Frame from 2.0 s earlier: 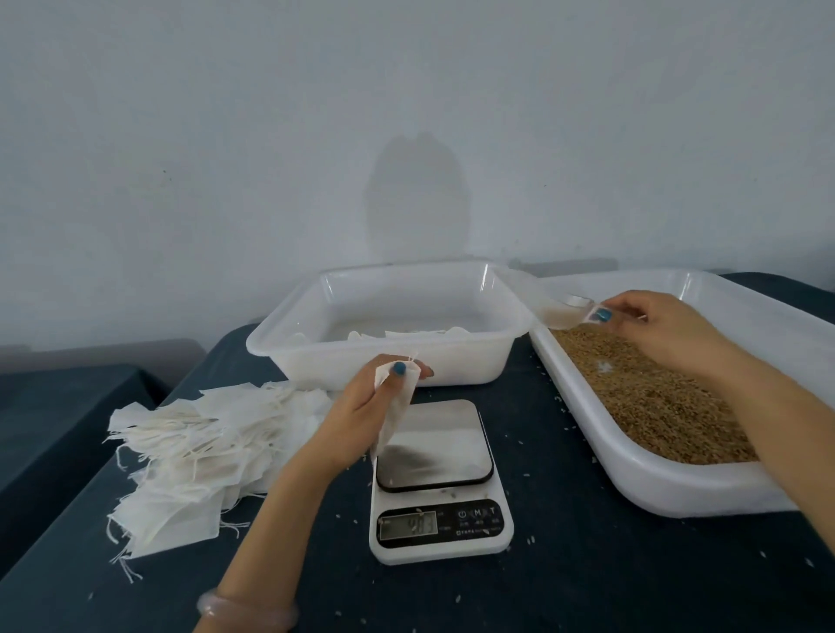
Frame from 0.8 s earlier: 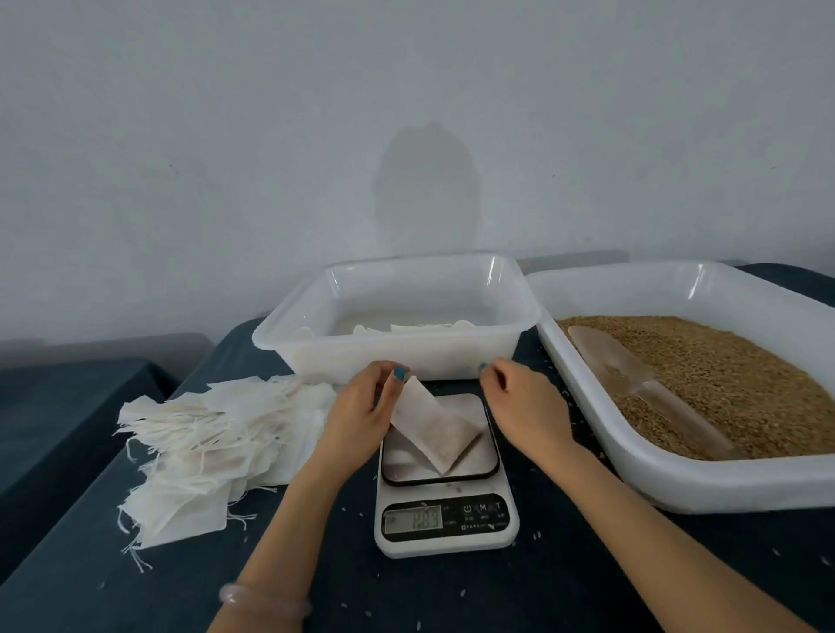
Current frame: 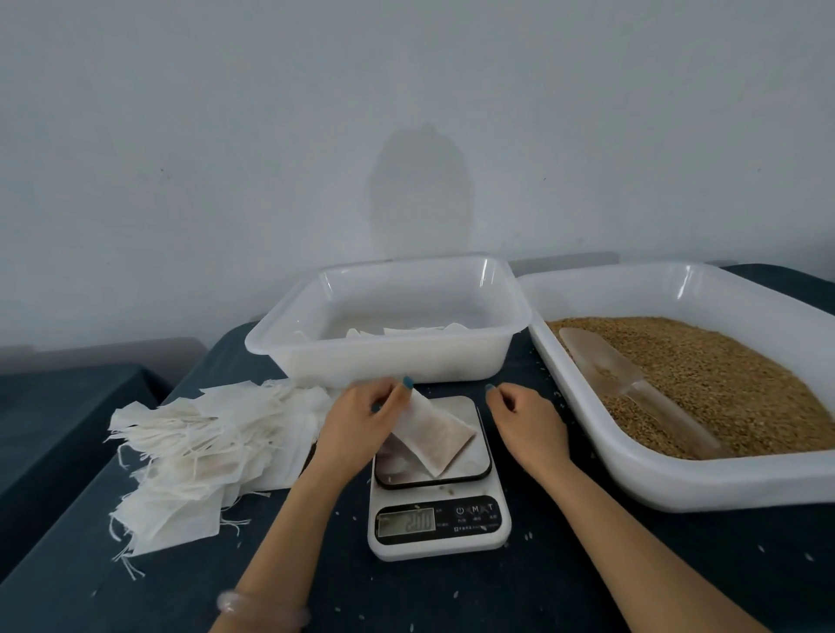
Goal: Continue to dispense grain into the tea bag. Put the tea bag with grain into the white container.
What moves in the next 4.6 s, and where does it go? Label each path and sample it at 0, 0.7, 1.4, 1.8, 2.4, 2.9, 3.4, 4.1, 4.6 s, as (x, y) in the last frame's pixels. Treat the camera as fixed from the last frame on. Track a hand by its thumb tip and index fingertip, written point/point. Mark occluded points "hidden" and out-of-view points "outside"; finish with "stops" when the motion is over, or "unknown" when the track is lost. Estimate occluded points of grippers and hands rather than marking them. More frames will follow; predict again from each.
white drawstring tea bag: (432, 432) (488, 285) hidden hidden hidden hidden hidden hidden hidden
white drawstring tea bag: hidden hidden hidden hidden hidden (277, 362) (332, 354) (426, 391) (425, 395)
left hand: (404, 379)/(388, 418) (472, 276)/(481, 278) (431, 341)/(434, 326) (273, 405)/(246, 410) (269, 412)/(257, 375) (245, 368)/(245, 354) (306, 351)/(315, 343) (445, 384)/(420, 366) (444, 387)/(417, 359)
right hand: (489, 386)/(504, 421) (489, 387)/(506, 420) (487, 389)/(506, 423) (486, 391)/(501, 424) (488, 390)/(502, 423) (489, 390)/(501, 423) (488, 388)/(503, 421) (446, 395)/(448, 371) (443, 398)/(453, 388)

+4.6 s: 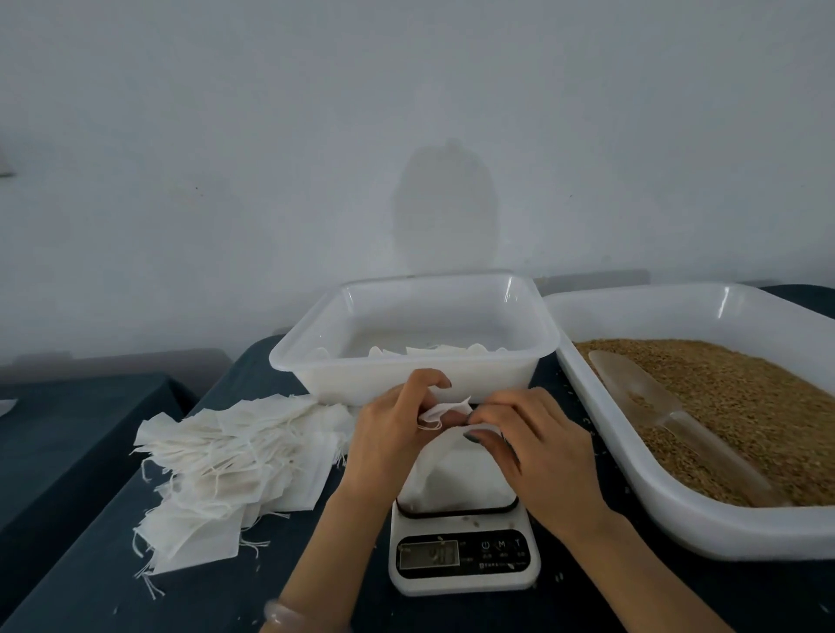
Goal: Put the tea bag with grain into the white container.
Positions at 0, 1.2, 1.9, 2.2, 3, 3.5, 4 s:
clear plastic scoop: (669, 414) (669, 414) (669, 414) (669, 414) (663, 412) (657, 373) (713, 363)
left hand: (469, 412)/(442, 382) (475, 452)/(477, 412) (472, 448)/(465, 418) (477, 438)/(457, 412) (477, 437)/(453, 413) (472, 437)/(448, 418) (464, 436)/(443, 416)
right hand: (469, 425)/(479, 414) (462, 445)/(470, 431) (468, 442)/(472, 429) (515, 405)/(506, 394) (662, 403)/(678, 383) (625, 366)/(674, 384) (753, 386)/(795, 364)

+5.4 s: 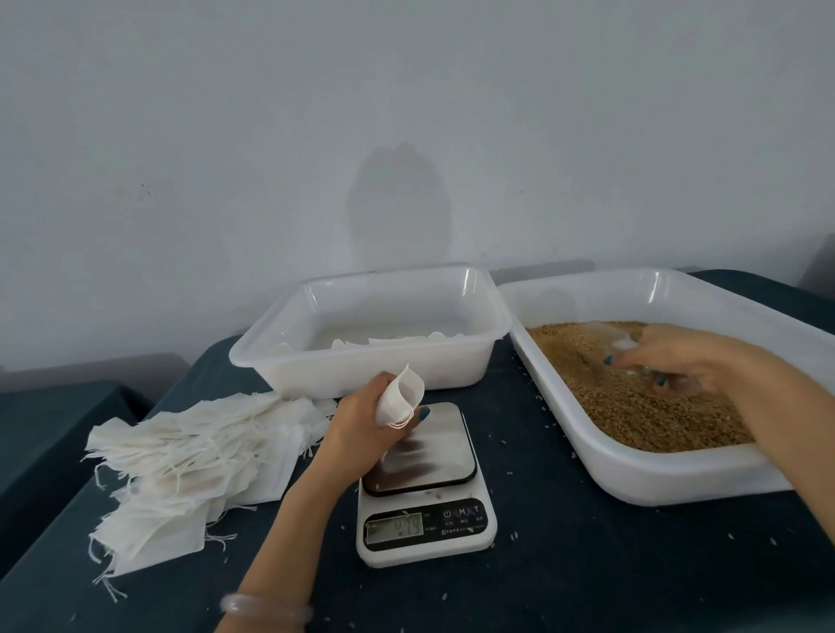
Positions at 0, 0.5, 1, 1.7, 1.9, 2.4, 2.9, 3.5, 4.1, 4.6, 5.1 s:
clear plastic scoop: (618, 346) (593, 320) (493, 336) (480, 339) (473, 334) (473, 332) (487, 338) (588, 324) (612, 382) stops
white drawstring tea bag: (399, 401) (392, 395) (382, 393) (393, 408) (396, 410) (398, 410) (388, 412) (385, 414) (409, 430) stops
left hand: (426, 410)/(405, 399) (419, 399)/(402, 395) (406, 401)/(395, 389) (421, 413)/(405, 384) (426, 415)/(409, 386) (422, 412)/(410, 388) (415, 401)/(409, 385) (391, 371)/(406, 376) (394, 375)/(400, 380) (342, 355)/(364, 373) (365, 373)/(352, 399)
right hand: (609, 365)/(621, 369) (600, 331)/(598, 346) (528, 334)/(498, 325) (498, 325)/(472, 320) (499, 320)/(466, 316) (498, 313)/(461, 310) (515, 321)/(483, 323) (600, 329)/(605, 340) (459, 368)/(456, 368) (475, 389)/(486, 406) (480, 388)/(488, 408)

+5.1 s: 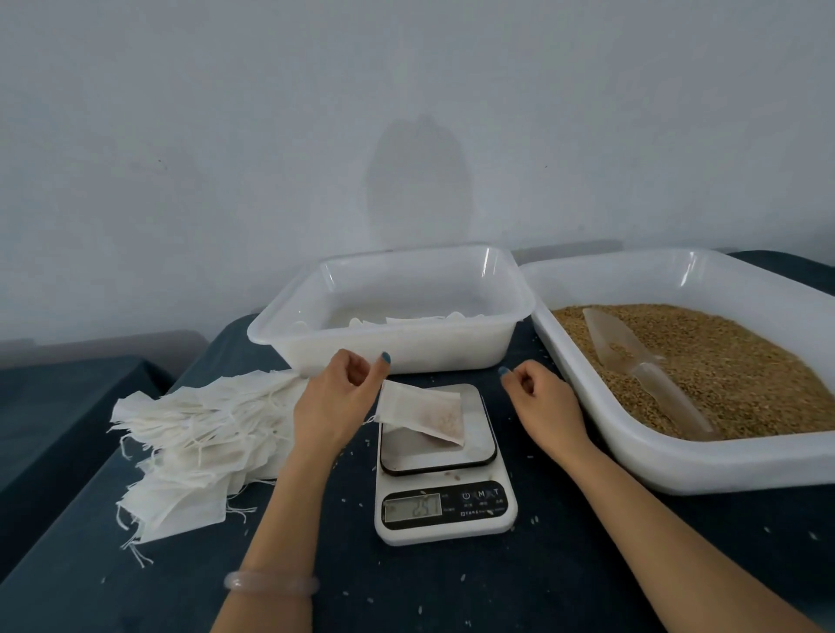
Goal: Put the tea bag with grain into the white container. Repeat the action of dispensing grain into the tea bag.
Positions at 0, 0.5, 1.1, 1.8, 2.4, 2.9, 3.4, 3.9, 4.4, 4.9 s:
white drawstring tea bag: (421, 411) (424, 416) (339, 277) hidden hidden hidden hidden hidden hidden hidden
white drawstring tea bag: hidden hidden hidden hidden hidden hidden (437, 366) (437, 390) (437, 383) (445, 374)
left hand: (383, 352)/(370, 378) (398, 378)/(397, 374) (323, 272)/(333, 256) (313, 336)/(296, 343) (282, 421)/(292, 410) (267, 383)/(275, 390) (426, 354)/(418, 356) (439, 388)/(419, 358) (430, 375)/(419, 365) (423, 363)/(422, 362)
right hand: (501, 370)/(509, 391) (500, 374)/(508, 392) (496, 377)/(507, 396) (492, 378)/(504, 397) (492, 380)/(504, 398) (493, 382)/(503, 397) (492, 360)/(488, 388) (462, 390)/(477, 369) (469, 379)/(467, 370) (460, 388)/(464, 375)

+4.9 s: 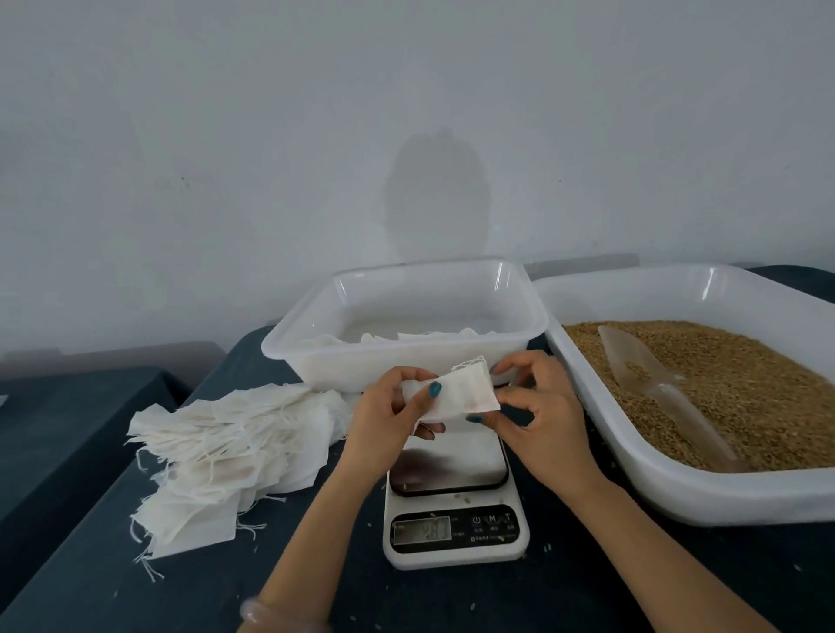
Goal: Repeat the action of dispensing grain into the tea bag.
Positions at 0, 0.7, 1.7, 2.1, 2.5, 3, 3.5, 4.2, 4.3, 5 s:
clear plastic scoop: (660, 386) (660, 386) (660, 386) (656, 384) (658, 384) (652, 339) (636, 349) (620, 295) (597, 293) (528, 348)
white drawstring tea bag: (455, 393) (447, 422) (431, 412) (425, 405) (424, 407) (427, 410) (427, 409) (406, 392) (407, 392) (420, 407)
left hand: (434, 381)/(433, 380) (467, 448)/(465, 403) (445, 426)/(430, 409) (435, 419)/(422, 403) (436, 421)/(423, 408) (437, 427)/(426, 411) (442, 422)/(426, 409) (428, 401)/(423, 387) (431, 400)/(421, 384) (440, 418)/(428, 404)
right hand: (470, 408)/(475, 395) (445, 431)/(460, 415) (489, 392)/(477, 371) (637, 368)/(662, 364) (637, 380)/(667, 371) (673, 375)/(668, 365) (628, 353)/(634, 344) (632, 303)/(627, 306) (612, 303)/(595, 292) (552, 329)/(514, 327)

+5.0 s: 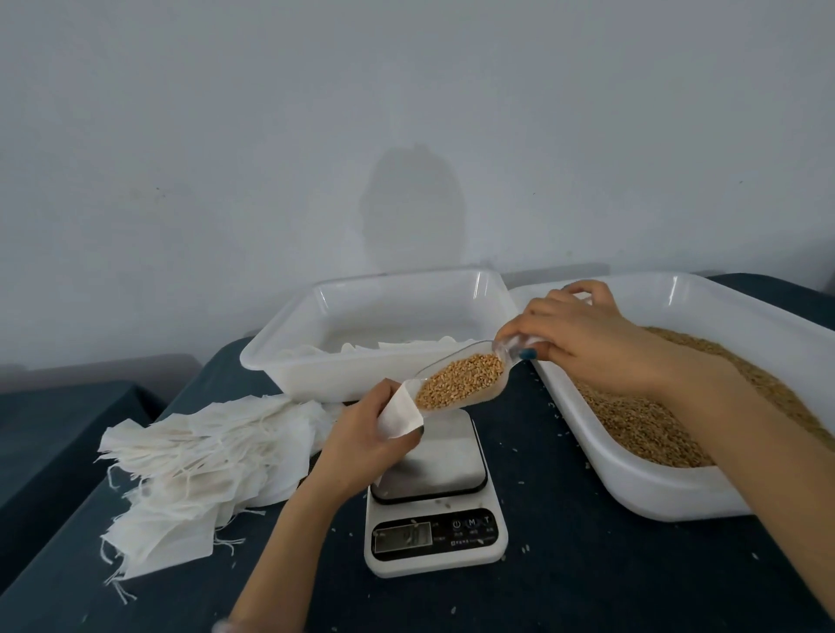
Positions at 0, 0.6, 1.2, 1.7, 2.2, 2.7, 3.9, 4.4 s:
clear plastic scoop: (504, 355) (488, 344) (489, 338) (505, 355) (552, 315) (631, 383) (626, 391) (626, 391)
white drawstring tea bag: (401, 415) (406, 421) (403, 422) (395, 416) (388, 414) (414, 391) (402, 433) (407, 434)
left hand: (420, 425)/(408, 411) (432, 431)/(419, 402) (428, 427)/(419, 401) (422, 416)/(417, 397) (393, 382)/(407, 413) (408, 355)/(436, 356) (337, 379)/(362, 394) (387, 405)/(390, 393)
right hand: (526, 336)/(490, 334) (501, 325)/(464, 326) (501, 323)/(468, 318) (529, 342)/(497, 347) (569, 324)/(551, 309) (642, 387)/(650, 392) (489, 405)/(495, 411) (485, 407)/(491, 413)

